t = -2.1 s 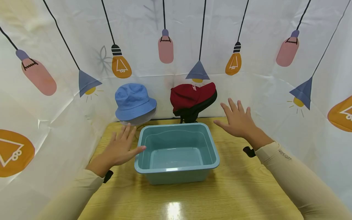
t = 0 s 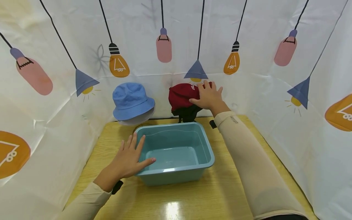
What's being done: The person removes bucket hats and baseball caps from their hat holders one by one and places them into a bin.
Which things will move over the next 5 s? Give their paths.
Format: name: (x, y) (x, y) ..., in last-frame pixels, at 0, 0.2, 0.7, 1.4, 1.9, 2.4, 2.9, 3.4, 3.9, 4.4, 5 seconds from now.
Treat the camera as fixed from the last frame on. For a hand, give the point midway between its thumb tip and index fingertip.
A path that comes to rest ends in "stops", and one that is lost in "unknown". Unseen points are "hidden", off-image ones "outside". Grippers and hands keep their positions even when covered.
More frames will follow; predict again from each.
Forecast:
dark red baseball cap: (188, 95) (188, 95) (188, 95) (186, 94) (186, 94) (187, 91) (187, 87) (185, 81) (186, 78) (187, 83) (185, 99)
right hand: (195, 91) (194, 90) (189, 89) (187, 88) (187, 87) (191, 82) (192, 77) (191, 68) (194, 65) (197, 66) (194, 80)

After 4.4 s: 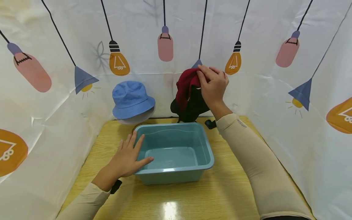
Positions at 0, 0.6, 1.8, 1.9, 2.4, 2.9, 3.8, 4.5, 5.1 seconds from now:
dark red baseball cap: (190, 82) (187, 98) (170, 131) (166, 130) (166, 136) (166, 140) (171, 158) stops
right hand: (200, 66) (196, 80) (177, 112) (176, 115) (178, 125) (178, 133) (170, 150) (163, 159) (163, 163)

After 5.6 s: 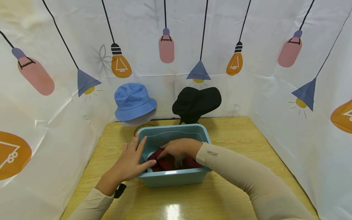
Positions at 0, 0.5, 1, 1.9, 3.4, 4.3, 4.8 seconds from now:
dark red baseball cap: (171, 163) (171, 163) (171, 163) (171, 164) (171, 163) (174, 163) (176, 156)
right hand: (166, 166) (165, 167) (165, 167) (166, 166) (166, 166) (165, 160) (167, 150)

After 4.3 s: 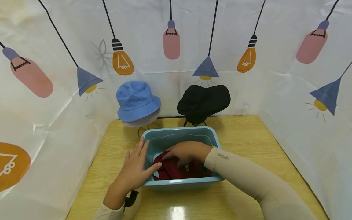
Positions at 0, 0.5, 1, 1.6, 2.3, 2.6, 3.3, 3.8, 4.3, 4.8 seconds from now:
dark red baseball cap: (178, 170) (183, 163) stops
right hand: (169, 165) (171, 155) (179, 133) (189, 104) (195, 94) (194, 92) (190, 92) (192, 93) (193, 92) (195, 90)

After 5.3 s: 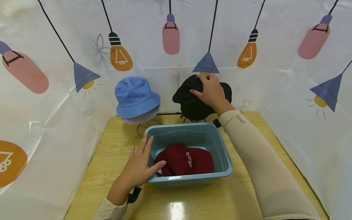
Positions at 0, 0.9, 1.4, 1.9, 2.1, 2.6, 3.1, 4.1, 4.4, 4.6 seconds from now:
plain black baseball cap: (197, 93) (199, 90) (202, 90) (202, 94) (200, 97) (197, 103) (193, 113) (184, 135) (183, 138) (182, 140)
right hand: (195, 82) (199, 77) (204, 78) (204, 79) (202, 80) (197, 85) (191, 95) (176, 119) (175, 123) (173, 126)

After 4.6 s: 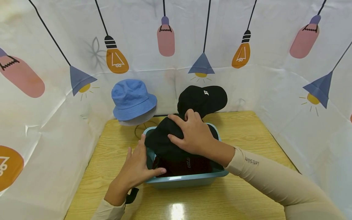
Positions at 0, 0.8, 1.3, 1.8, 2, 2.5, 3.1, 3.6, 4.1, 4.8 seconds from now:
plain black baseball cap: (178, 139) (177, 145) (177, 150) (177, 153) (177, 154) (177, 158) (178, 161) stops
right hand: (169, 125) (171, 133) (171, 139) (170, 140) (169, 141) (169, 146) (171, 155) (174, 164) (171, 167) (170, 171)

